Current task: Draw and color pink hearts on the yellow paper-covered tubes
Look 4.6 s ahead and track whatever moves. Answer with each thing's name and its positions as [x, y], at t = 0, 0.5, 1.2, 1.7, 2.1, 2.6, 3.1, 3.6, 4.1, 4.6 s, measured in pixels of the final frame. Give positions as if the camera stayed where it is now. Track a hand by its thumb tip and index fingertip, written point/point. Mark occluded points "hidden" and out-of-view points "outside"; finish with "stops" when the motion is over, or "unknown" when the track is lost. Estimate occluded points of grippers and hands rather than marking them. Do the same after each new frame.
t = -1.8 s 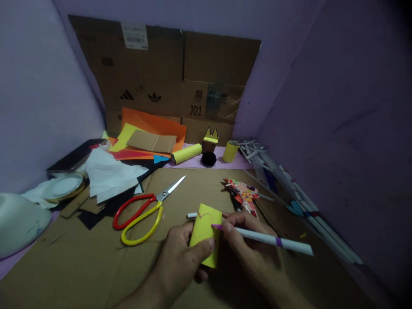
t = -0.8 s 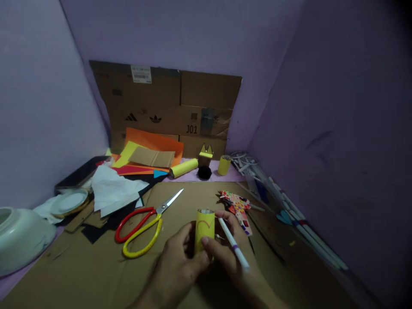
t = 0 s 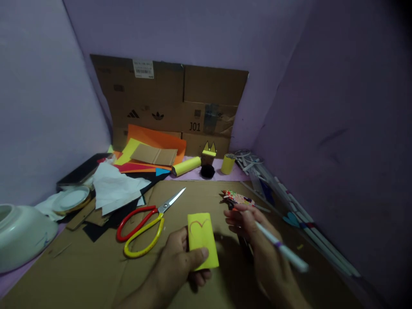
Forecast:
white marker with pink tip: [276, 242] [247, 252] [240, 253] [240, 251] [242, 255] [243, 255] [243, 254] [243, 255] [246, 254] [246, 253]
right hand: [245, 212]/[234, 210] [219, 236]/[217, 238] [219, 238]/[215, 245] [219, 239]/[213, 243] [221, 241]/[214, 245] [222, 240]/[215, 244] [223, 240]/[215, 244] [223, 240]/[216, 244] [223, 239]/[216, 244] [225, 238]/[219, 242]

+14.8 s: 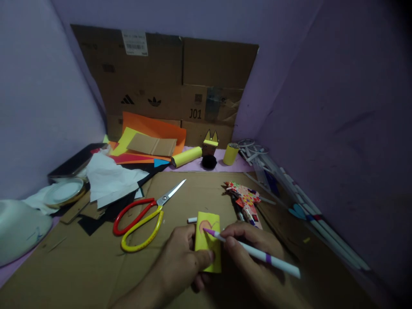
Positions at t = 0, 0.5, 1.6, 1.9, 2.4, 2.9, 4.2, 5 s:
white marker with pink tip: [251, 251] [252, 253] [256, 253] [256, 252] [256, 252] [254, 238] stops
right hand: [229, 235]/[220, 241] [228, 238]/[221, 245] [231, 237]/[225, 246] [230, 236]/[224, 248] [230, 239]/[223, 249] [230, 232]/[226, 235] [229, 234]/[225, 247] [231, 228]/[226, 240]

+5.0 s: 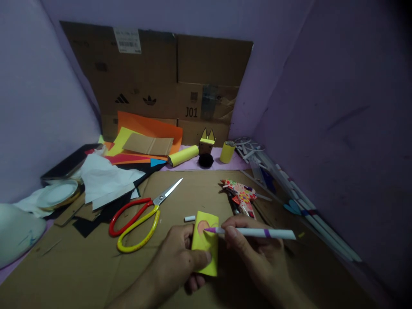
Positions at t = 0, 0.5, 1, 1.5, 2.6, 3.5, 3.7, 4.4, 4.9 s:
right hand: [226, 225]/[221, 237] [223, 227]/[220, 238] [229, 220]/[225, 230] [225, 224]/[221, 235] [222, 232]/[219, 245] [220, 232]/[215, 239] [221, 233]/[216, 240] [224, 228]/[219, 235] [224, 226]/[220, 238]

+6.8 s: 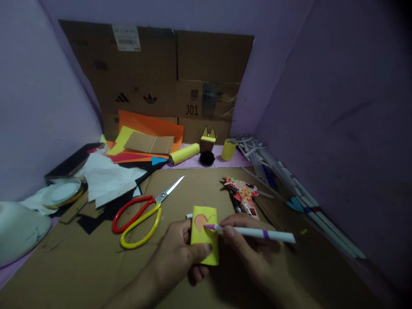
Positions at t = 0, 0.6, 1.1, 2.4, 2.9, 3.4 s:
right hand: [225, 227]/[220, 234] [223, 230]/[217, 233] [224, 229]/[219, 238] [223, 231]/[217, 240] [222, 235]/[215, 240] [229, 224]/[224, 231]

